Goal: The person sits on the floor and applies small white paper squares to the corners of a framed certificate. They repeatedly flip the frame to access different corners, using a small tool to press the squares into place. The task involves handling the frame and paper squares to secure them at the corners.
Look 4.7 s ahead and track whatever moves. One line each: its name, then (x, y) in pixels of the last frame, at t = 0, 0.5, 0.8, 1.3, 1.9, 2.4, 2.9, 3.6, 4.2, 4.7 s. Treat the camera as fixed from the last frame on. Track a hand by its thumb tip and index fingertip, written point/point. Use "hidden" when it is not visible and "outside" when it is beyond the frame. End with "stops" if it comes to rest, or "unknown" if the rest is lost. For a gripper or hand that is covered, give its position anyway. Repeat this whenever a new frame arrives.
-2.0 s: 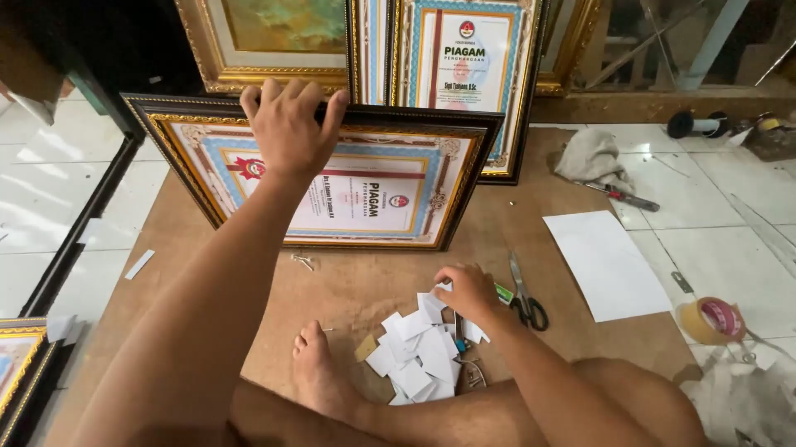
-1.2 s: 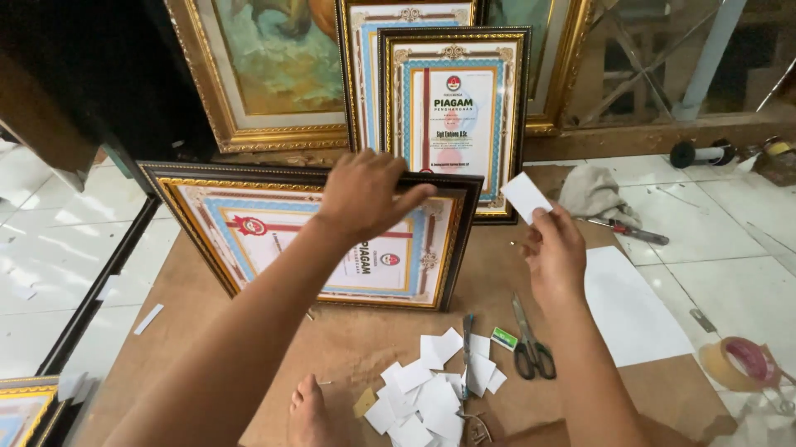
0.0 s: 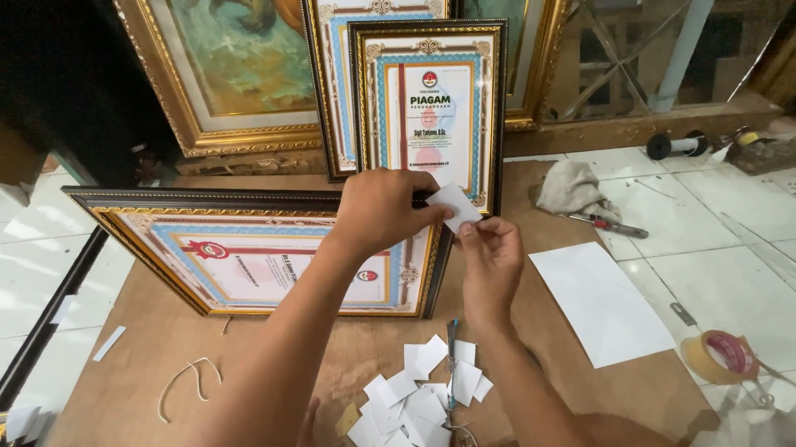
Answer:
black and gold framed certificate: (276, 258) (277, 258) (276, 258) (276, 259) (273, 261) (261, 289) (224, 377) (229, 427) (223, 432) (234, 357)
small white paper square: (454, 207) (449, 200) (451, 202) (448, 199) (453, 200) (459, 236) (463, 367) outside (469, 434) (452, 338)
metal stapler with blue tips: (451, 361) (451, 361) (451, 361) (451, 361) (451, 361) (474, 342) (497, 359) (468, 432) (478, 422) (509, 337)
left hand: (441, 209)/(433, 193) (442, 206)/(432, 193) (446, 211)/(432, 194) (443, 205)/(431, 195) (446, 199)/(442, 187) (448, 240)/(440, 226) (452, 378)/(446, 356) outside/(441, 445) outside/(436, 446) (442, 339)/(436, 325)
right hand: (467, 225)/(483, 227) (441, 244)/(470, 209) (442, 244)/(476, 205) (456, 226)/(464, 203) (435, 287)/(448, 299) (476, 301)/(476, 306) (495, 355)/(478, 306) outside/(456, 391) (457, 444)/(459, 392) (468, 327)/(474, 316)

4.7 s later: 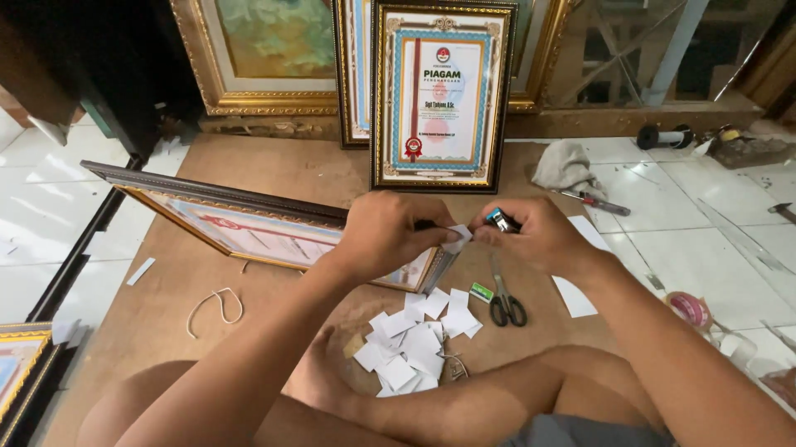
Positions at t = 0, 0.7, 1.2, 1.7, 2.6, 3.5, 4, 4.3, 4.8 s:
black and gold framed certificate: (289, 236) (303, 212) (317, 200) (309, 203) (281, 233) (256, 268) (253, 274) (252, 273) (277, 211)
small white paper square: (456, 238) (459, 199) (460, 186) (462, 197) (454, 245) (449, 309) (446, 315) (446, 314) (444, 215)
metal stapler with blue tips: (502, 223) (516, 214) (499, 166) (489, 182) (457, 218) (435, 288) (434, 299) (432, 298) (457, 175)
left hand: (449, 236)/(446, 225) (454, 188)/(454, 188) (463, 173)/(459, 169) (454, 180)/(455, 177) (449, 238)/(434, 242) (436, 307)/(431, 295) (434, 320)/(427, 302) (432, 320)/(422, 312) (434, 208)/(428, 191)
right hand: (470, 231)/(474, 227) (479, 194)/(484, 200) (479, 172)/(491, 177) (458, 194)/(462, 184) (455, 259)/(438, 205) (439, 319)/(425, 280) (439, 322)/(434, 294) (442, 323)/(433, 298) (455, 203)/(454, 191)

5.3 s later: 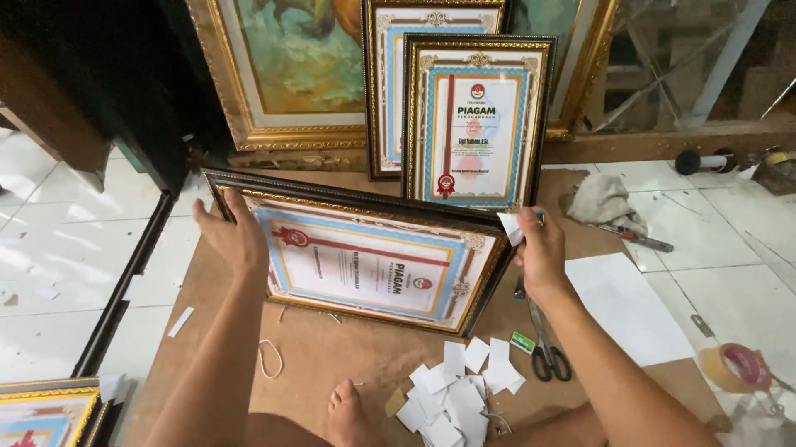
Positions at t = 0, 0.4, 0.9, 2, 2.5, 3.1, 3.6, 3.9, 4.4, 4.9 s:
black and gold framed certificate: (363, 258) (393, 226) (352, 227) (334, 289) (372, 234) (376, 202) (376, 196) (377, 197) (375, 216) (363, 260)
small white paper square: (511, 227) (561, 220) hidden hidden hidden hidden hidden hidden hidden hidden
small white paper square: hidden hidden hidden (439, 341) (568, 170) (514, 143) (512, 126) (512, 122) (515, 147) (530, 208)
metal stapler with blue tips: (527, 258) (567, 274) (546, 298) (456, 337) (571, 243) (531, 209) (548, 173) (531, 169) (523, 226) (558, 288)
left hand: (228, 189)/(196, 203) (272, 126)/(262, 147) (465, 185)/(448, 160) (480, 286)/(458, 270) (494, 209)/(519, 157) (516, 164)/(513, 131) (510, 132)/(507, 113) (510, 132)/(509, 115) (523, 158)/(521, 136) (520, 218)/(517, 201)
right hand: (525, 207)/(519, 218) (573, 203)/(569, 221) (509, 254)/(510, 260) (447, 344)/(449, 331) (581, 182)/(585, 180) (523, 154)/(526, 154) (519, 146)/(531, 132) (512, 145)/(528, 125) (512, 164)/(514, 160) (517, 243)/(522, 223)

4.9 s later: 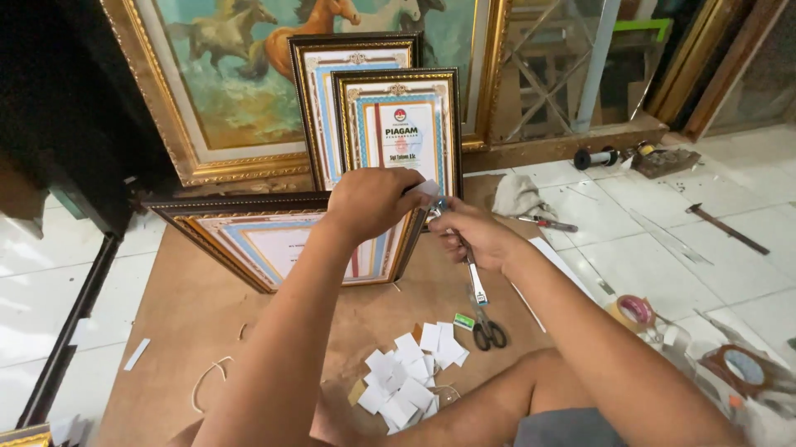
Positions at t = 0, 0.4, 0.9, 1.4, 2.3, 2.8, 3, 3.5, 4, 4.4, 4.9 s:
black and gold framed certificate: (305, 246) (290, 284) (291, 353) (285, 366) (296, 296) (318, 234) (320, 224) (328, 217) (327, 215) (325, 223) (314, 247)
small white paper square: (427, 190) (435, 250) (430, 381) (424, 390) (420, 277) (426, 198) (425, 189) (428, 173) (428, 168) (429, 175) (429, 218)
metal stapler with blue tips: (464, 252) (476, 296) (431, 349) (424, 368) (467, 278) (487, 194) (483, 184) (480, 196) (456, 179) (450, 177) (495, 225)
left hand: (419, 197)/(418, 187) (426, 264)/(423, 246) (405, 394)/(404, 379) (406, 410)/(403, 394) (420, 288)/(414, 265) (421, 186)/(416, 188) (421, 174)/(415, 177) (427, 157)/(429, 157) (431, 157)/(426, 151) (428, 158)/(426, 158) (422, 206)/(418, 201)
right hand: (428, 221)/(432, 207) (464, 239)/(448, 255) (435, 394)/(414, 328) (421, 399)/(416, 354) (427, 286)/(431, 264) (440, 194)/(443, 195) (439, 185)/(435, 180) (436, 155)/(444, 163) (429, 172)/(433, 151) (433, 173)/(435, 154) (465, 193)/(454, 181)

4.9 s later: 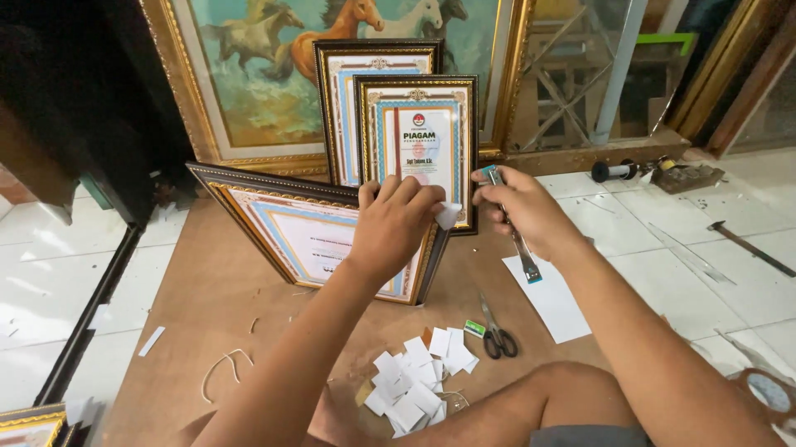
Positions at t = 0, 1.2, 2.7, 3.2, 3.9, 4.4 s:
black and gold framed certificate: (333, 238) (292, 340) (286, 332) (285, 328) (279, 334) (275, 332)
small white paper square: (448, 215) (427, 380) (423, 372) (423, 363) (406, 370) (404, 368)
metal stapler with blue tips: (514, 226) (426, 364) (421, 354) (419, 352) (429, 332) (423, 327)
left hand: (441, 203)/(438, 198) (416, 388)/(407, 369) (410, 381)/(405, 357) (408, 372)/(399, 359) (396, 372)/(387, 376) (396, 371)/(384, 373)
right hand: (484, 192)/(473, 181) (417, 388)/(412, 350) (416, 380)/(410, 345) (418, 375)/(411, 348) (419, 372)/(411, 361) (410, 360)/(410, 353)

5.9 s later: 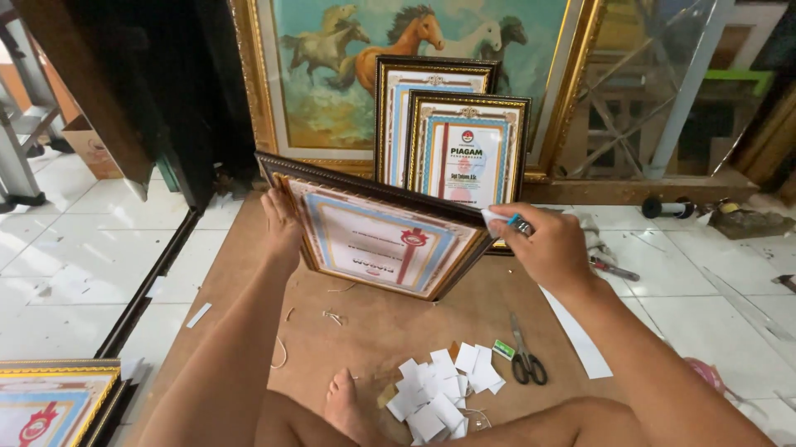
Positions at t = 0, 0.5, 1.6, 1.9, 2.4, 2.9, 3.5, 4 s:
black and gold framed certificate: (373, 233) (344, 227) (344, 270) (344, 267) (354, 260) (355, 254) stops
small white paper square: hidden hidden (443, 342) (493, 269) (474, 243) (471, 241) stops
metal stapler with blue tips: (521, 226) (498, 242) (455, 345) (515, 308) (497, 283) (503, 269) (473, 272) (486, 259)
left hand: (274, 192)/(273, 195) (450, 203)/(411, 179) (443, 254)/(404, 240) (451, 238)/(430, 237) (464, 260)/(462, 234) (465, 248)/(460, 229) (465, 237)/(459, 223) (468, 244)/(465, 226)
right hand: (498, 227)/(497, 212) (482, 241)/(491, 223) (448, 354)/(448, 349) (503, 281)/(507, 280) (490, 254)/(490, 252) (483, 252)/(501, 243) (463, 266)/(486, 234) (468, 247)/(477, 236)

